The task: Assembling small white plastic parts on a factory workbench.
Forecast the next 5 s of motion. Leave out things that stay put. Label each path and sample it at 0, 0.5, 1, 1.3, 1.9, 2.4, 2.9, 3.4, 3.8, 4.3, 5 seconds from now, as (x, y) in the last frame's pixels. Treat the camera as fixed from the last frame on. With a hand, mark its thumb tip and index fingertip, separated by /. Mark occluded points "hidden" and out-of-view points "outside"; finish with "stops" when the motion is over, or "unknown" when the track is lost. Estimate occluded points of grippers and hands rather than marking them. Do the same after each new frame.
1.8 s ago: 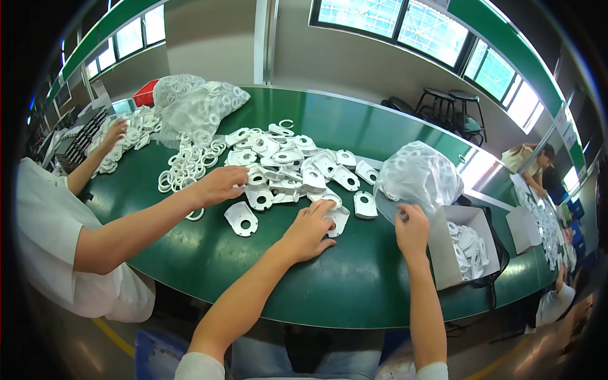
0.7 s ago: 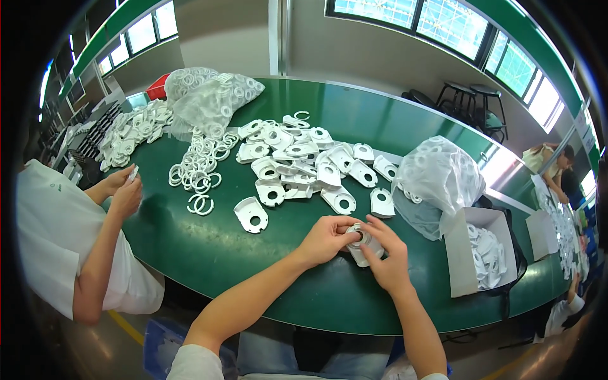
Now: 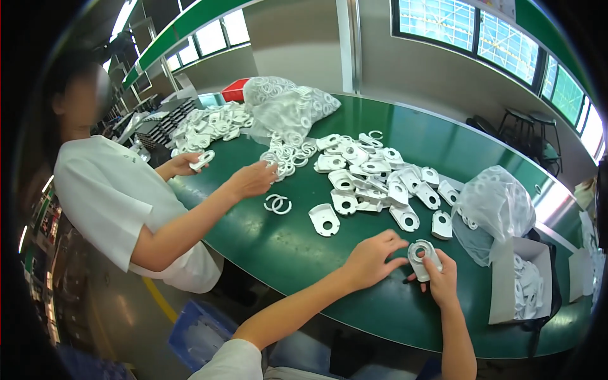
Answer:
white plastic plate with hole: (424, 260) (420, 259) (425, 254) (430, 252) (427, 249) (428, 250) (427, 250) (427, 252) (432, 249) (423, 254) (430, 257)
white round plastic insert: (421, 252) (416, 250) (422, 245) (427, 244) (426, 241) (426, 240) (426, 240) (427, 243) (432, 240) (426, 247) (431, 249)
white C-shaped clip: (281, 205) (278, 211) (398, 247) (402, 264) (425, 228) (438, 235) (439, 237) (439, 241) (442, 237) (432, 241) (437, 243)
left hand: (401, 260)/(402, 246) (277, 220)/(277, 215) (389, 251)/(389, 249) (388, 260)/(393, 254) (413, 241)/(417, 233) (416, 253)/(426, 248) (411, 257)/(428, 252) (405, 254)/(430, 256) (412, 249)/(433, 242) (417, 242)/(418, 241) (420, 247)/(424, 243)
right hand: (425, 257)/(419, 255) (421, 256)/(415, 255) (427, 251)/(421, 249) (431, 248)/(424, 248) (444, 240)/(424, 241) (444, 239)/(422, 241) (445, 240)/(423, 239) (441, 246)/(423, 245) (440, 245)/(428, 240) (435, 251)/(425, 243) (442, 246)/(432, 244)

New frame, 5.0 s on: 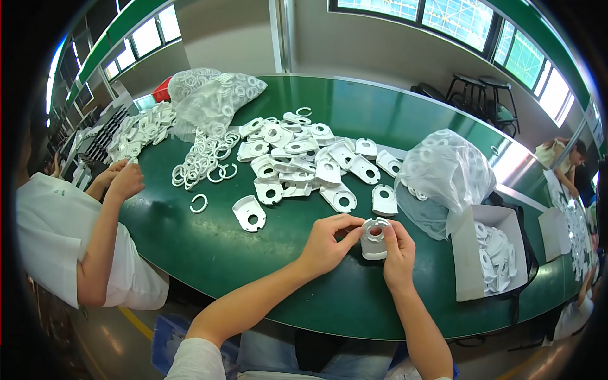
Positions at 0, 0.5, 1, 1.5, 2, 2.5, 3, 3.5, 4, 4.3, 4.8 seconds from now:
white plastic plate with hole: (374, 239) (373, 241) (364, 254) (365, 251) (362, 248) (365, 247) (501, 241) hidden hidden hidden hidden
white round plastic insert: (375, 230) (373, 232) (364, 243) (364, 241) (360, 238) (363, 239) (503, 234) hidden hidden hidden hidden
white C-shaped clip: (375, 226) (373, 228) (366, 237) (366, 236) (363, 234) (364, 235) (503, 230) hidden hidden hidden hidden
white plastic plate with hole: (338, 198) (338, 198) (338, 198) (338, 198) (338, 198) (338, 198) (348, 201) (347, 211) (335, 187) (339, 215) (350, 219)
white round plastic insert: hidden hidden hidden hidden hidden hidden hidden hidden (422, 202) (405, 210) (352, 209)
left hand: (361, 230)/(366, 225) (362, 231)/(367, 223) (362, 236)/(365, 232) (361, 235)/(364, 232) (361, 229)/(360, 228) (359, 230)/(360, 229) (339, 213)/(341, 207) (333, 226)/(344, 214) (335, 207)/(337, 201) (335, 204)/(333, 191) (343, 210)/(345, 199)
right hand: (387, 225)/(375, 224) (383, 228)/(373, 224) (372, 235)/(366, 240) (372, 238)/(363, 240) (368, 244)/(359, 236) (372, 246)/(363, 231) (503, 244)/(506, 229) (434, 224)/(437, 218) (416, 204)/(425, 200) (401, 212)/(411, 202) (353, 223)/(354, 197)

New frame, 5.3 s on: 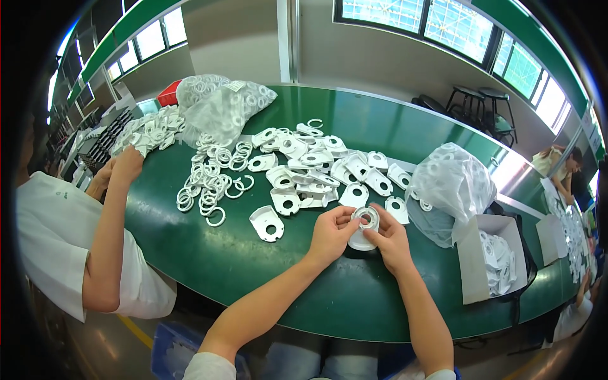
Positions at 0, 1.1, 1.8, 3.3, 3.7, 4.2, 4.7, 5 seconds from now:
white plastic plate with hole: (363, 230) (363, 232) (365, 238) (363, 238) (363, 239) (361, 246) stops
white round plastic insert: (366, 219) (361, 222) (361, 229) (360, 230) (359, 230) (357, 238) stops
white C-shaped clip: (216, 217) (283, 218) (361, 222) (363, 226) (362, 226) (361, 231) (357, 238) (356, 235)
left hand: (359, 219)/(361, 210) (278, 228)/(280, 222) (341, 227)/(351, 220) (349, 228)/(352, 221) (347, 226)/(351, 222) (354, 231)/(360, 225) (353, 233)/(354, 232) (358, 239)/(355, 230)
right hand: (365, 229)/(370, 203) (368, 222)/(355, 216) (375, 221)/(356, 223) (361, 242)/(357, 219) (360, 239)/(354, 224) (361, 234)/(352, 237) (360, 235)/(352, 246) (366, 229)/(349, 241)

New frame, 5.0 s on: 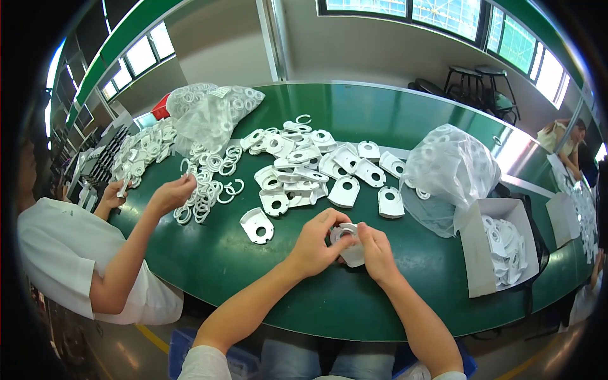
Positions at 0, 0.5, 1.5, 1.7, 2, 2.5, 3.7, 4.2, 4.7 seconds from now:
white plastic plate with hole: (350, 245) (387, 234) hidden hidden hidden hidden hidden hidden hidden
white round plastic insert: (346, 237) (385, 224) hidden hidden hidden hidden hidden hidden hidden
white C-shaped clip: (346, 233) (385, 221) hidden hidden hidden hidden hidden hidden hidden
white plastic plate with hole: (390, 202) (390, 202) (355, 228) (360, 227) (355, 214) (354, 217) (347, 229) (345, 229) (337, 236)
white round plastic insert: hidden hidden (418, 197) (418, 202) (371, 213) (366, 213) (352, 218) (349, 220) (336, 226)
white C-shaped clip: (224, 196) (224, 196) (224, 196) (224, 196) (224, 196) (224, 196) (224, 196) (229, 185) (302, 206)
white C-shaped clip: (235, 187) (235, 187) (235, 187) (235, 187) (235, 187) (235, 187) (235, 187) (234, 189) (240, 209)
left hand: (350, 236)/(347, 227) (345, 228)/(346, 224) (360, 247)/(353, 230) (360, 247)/(363, 214) (350, 231)/(351, 204) (351, 225)/(352, 202) (246, 210)/(246, 207) (223, 180)/(223, 175) (299, 190)/(298, 187)
right hand: (359, 224)/(343, 238) (408, 214)/(388, 223) (415, 206)/(420, 199) (415, 211)/(420, 204) (372, 227)/(377, 200) (369, 229)/(368, 202) (358, 218)/(348, 218) (352, 228)/(345, 216) (346, 241)/(337, 225)

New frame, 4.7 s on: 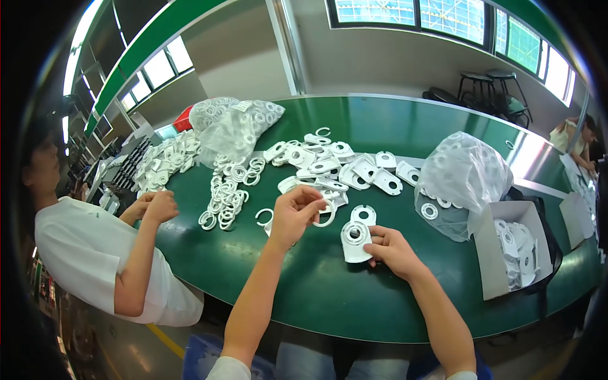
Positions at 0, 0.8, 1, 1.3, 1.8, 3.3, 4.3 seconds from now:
white plastic plate with hole: (356, 242) (352, 253) (351, 255) (351, 258) (351, 260) (365, 238) (361, 252)
white round plastic insert: (355, 233) (349, 244) (348, 246) (346, 249) (345, 251) (360, 229) (358, 243)
white C-shaped clip: (323, 214) (335, 235) (340, 243) (343, 246) (344, 250) (360, 226) (358, 236)
left hand: (320, 199)/(319, 197) (341, 225)/(346, 222) (347, 234)/(347, 228) (351, 243)/(354, 234) (355, 245)/(358, 235) (348, 226)/(353, 227) (357, 235)/(356, 230)
right hand: (365, 247)/(356, 232) (362, 256)/(350, 241) (361, 257)/(349, 241) (361, 260)/(349, 241) (357, 263)/(348, 243) (367, 236)/(362, 224) (365, 234)/(359, 245)

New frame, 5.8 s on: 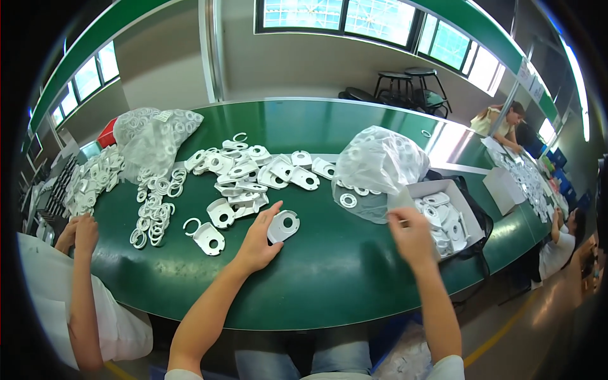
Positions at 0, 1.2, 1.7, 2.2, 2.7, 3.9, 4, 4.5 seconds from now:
white plastic plate with hole: (283, 226) (294, 242) (287, 225) (295, 231) (294, 232) (289, 239) stops
white round plastic insert: (348, 200) (300, 230) (288, 215) (292, 223) (291, 224) (284, 228) stops
white C-shaped clip: (192, 227) (192, 227) (192, 227) (192, 227) (180, 224) (281, 219) stops
left hand: (283, 243)/(282, 206) (293, 237)/(295, 221) (280, 222)/(277, 211) (281, 225)/(278, 217) (185, 229)/(183, 226) (275, 239)/(283, 231) (279, 241)/(286, 234) (279, 243)/(287, 236)
right hand: (397, 215)/(395, 211) (307, 244)/(301, 225) (289, 228)/(283, 215) (297, 224)/(290, 223) (294, 225)/(289, 221) (298, 220)/(279, 229) stops

